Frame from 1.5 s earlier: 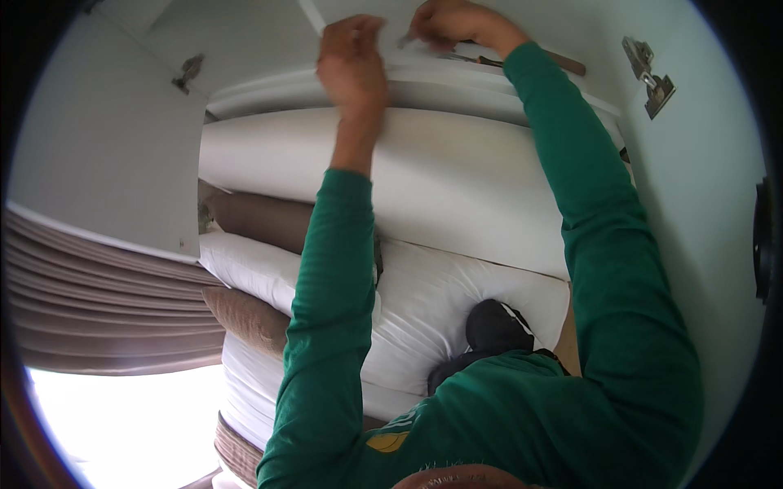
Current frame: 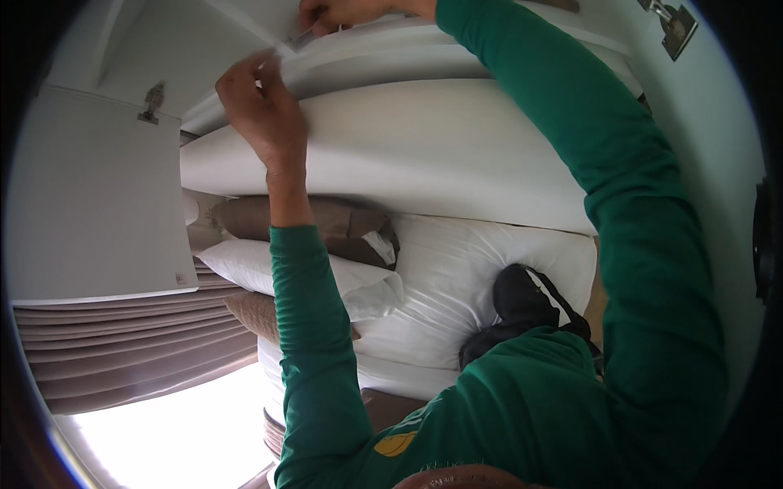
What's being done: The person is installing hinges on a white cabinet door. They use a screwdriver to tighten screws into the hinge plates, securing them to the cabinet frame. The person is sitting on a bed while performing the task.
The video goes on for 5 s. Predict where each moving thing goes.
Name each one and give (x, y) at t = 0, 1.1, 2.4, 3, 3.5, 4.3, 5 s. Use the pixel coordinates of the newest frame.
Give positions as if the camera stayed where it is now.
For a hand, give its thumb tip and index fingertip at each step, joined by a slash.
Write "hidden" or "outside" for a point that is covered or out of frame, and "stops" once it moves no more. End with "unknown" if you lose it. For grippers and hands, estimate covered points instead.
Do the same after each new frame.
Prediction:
metal hinge plate: (297, 42) hidden (312, 31) (307, 21) (306, 18) (308, 39) (307, 32)
left hand: (272, 60)/(269, 55) (311, 46)/(303, 40) (312, 50)/(295, 55) (301, 48)/(295, 47) (304, 47)/(296, 48) (312, 50)/(304, 49) (313, 52)/(301, 59)
right hand: (319, 34)/(314, 27) (329, 38)/(328, 34) (334, 9)/(348, 16) (324, 3)/(353, 11) (322, 18)/(350, 28) (318, 31)/(343, 40) (323, 34)/(336, 39)

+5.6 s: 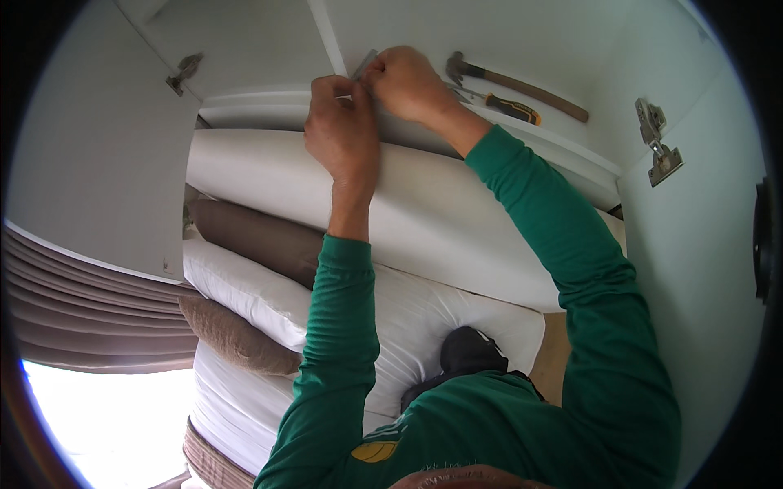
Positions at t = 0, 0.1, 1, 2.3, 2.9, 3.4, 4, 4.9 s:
metal hinge plate: (365, 64) (366, 60) hidden hidden hidden hidden hidden (353, 76)
left hand: (362, 86)/(349, 90) (361, 87)/(347, 91) (369, 88)/(365, 72) (360, 81)/(355, 75) (364, 62)/(376, 46) (360, 58)/(368, 35) (358, 58)/(358, 45) (361, 59)/(364, 45)
right hand: (372, 77)/(372, 83) (371, 78)/(369, 84) (366, 71)/(381, 80) (368, 78)/(375, 77) (362, 70)/(378, 69) (362, 70)/(368, 63) (359, 75)/(365, 72) (365, 71)/(372, 72)

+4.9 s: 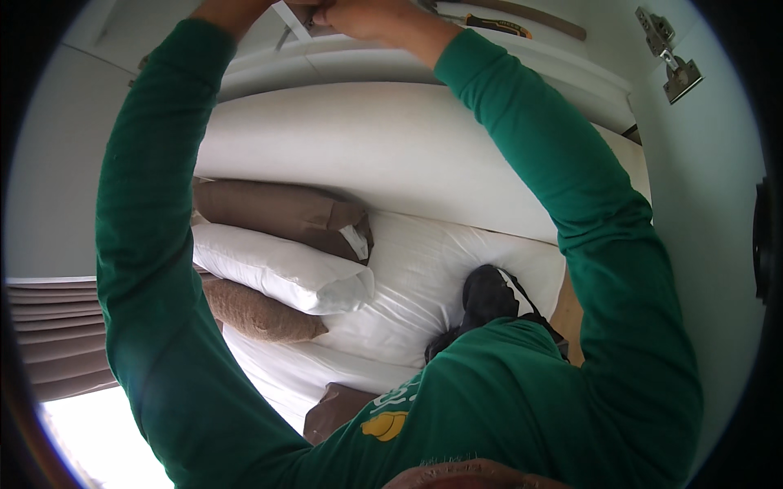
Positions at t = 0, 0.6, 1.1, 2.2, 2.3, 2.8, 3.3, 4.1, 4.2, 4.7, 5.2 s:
black and yellow screwdriver: (483, 23) (483, 23) (483, 23) (483, 23) (483, 23) outside (397, 59) (390, 52) (384, 50) (381, 49) (390, 35)
right hand: (321, 12)/(332, 11) (318, 11)/(333, 17) (326, 21)/(336, 24) (367, 2)/(390, 1) outside outside (446, 56)/(452, 51) (435, 54)/(443, 49) (432, 47)/(443, 38) (431, 58)/(451, 37) (448, 66)/(452, 36)

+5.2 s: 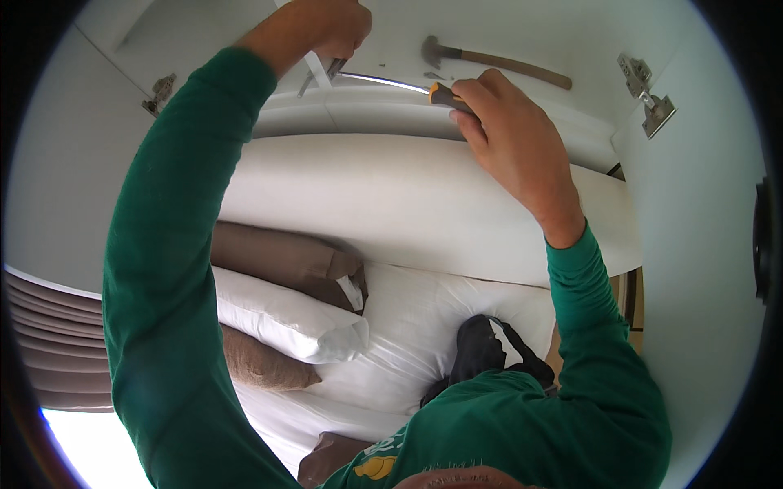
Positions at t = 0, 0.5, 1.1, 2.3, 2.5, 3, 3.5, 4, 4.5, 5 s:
black and yellow screwdriver: (438, 93) (437, 83) (431, 85) (434, 64) (437, 63) (433, 56) (435, 58) (433, 62) (434, 60) (383, 64)
right hand: (463, 120)/(468, 94) (460, 111)/(470, 90) (454, 101)/(471, 81) (494, 58)/(505, 36) (492, 58)/(506, 28) (499, 35)/(499, 21) (497, 25)/(499, 25) (494, 33)/(486, 33) (490, 38)/(484, 31) (488, 42)/(496, 43)

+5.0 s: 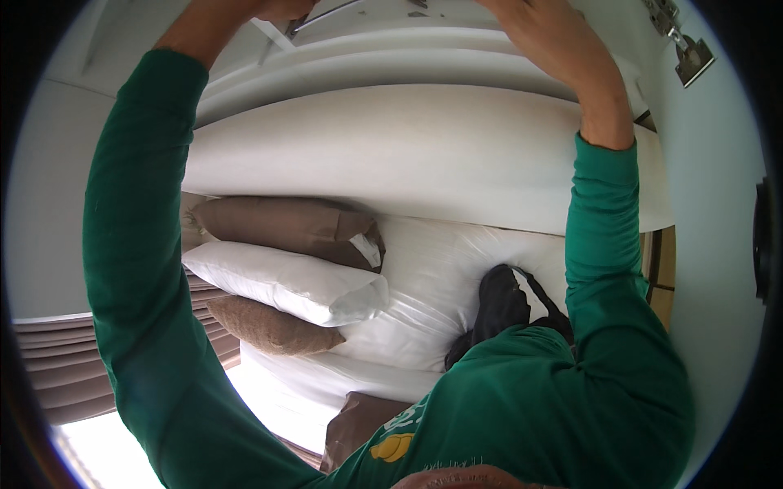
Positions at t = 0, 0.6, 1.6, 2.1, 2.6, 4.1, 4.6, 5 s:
black and yellow screwdriver: (336, 10) (344, 7) (337, 11) (341, 13) (336, 14) (359, 11) (358, 13) (378, 11)
left hand: (301, 4)/outside (301, 10)/(304, 10) (316, 6)/(308, 4) (316, 8)/(299, 0) outside (310, 7)/(298, 3) stops
right hand: outside outside outside outside outside outside/(468, 3) (451, 1)/outside (449, 8)/(477, 15)

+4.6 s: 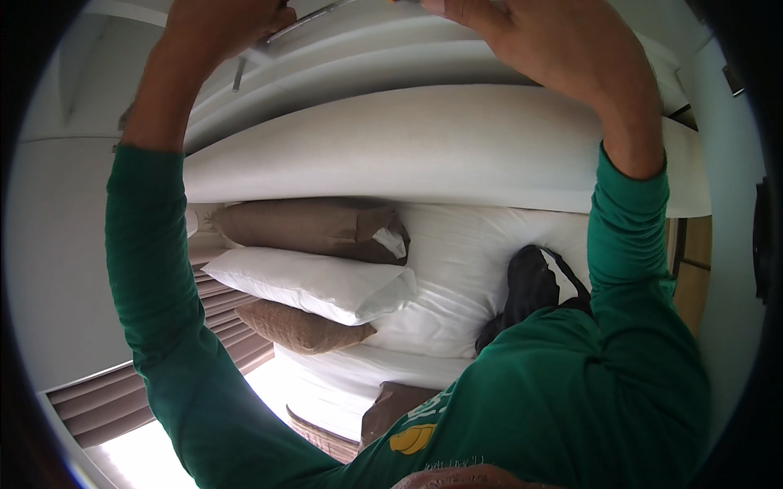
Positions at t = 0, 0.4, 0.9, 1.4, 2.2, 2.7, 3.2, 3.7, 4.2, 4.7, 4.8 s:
black and yellow screwdriver: (336, 6) (361, 0) outside outside (323, 13) outside outside outside outside hidden hidden
metal hinge plate: (263, 42) (265, 39) (265, 41) (264, 42) (268, 37) (274, 13) (293, 11) hidden hidden hidden hidden
left hand: (284, 12)/(271, 7) (282, 10)/(271, 3) (280, 10)/(269, 6) (278, 13)/(266, 7) (286, 9)/(272, 4) outside outside (293, 1)/outside (262, 10)/outside (269, 2)/outside (270, 4)/outside

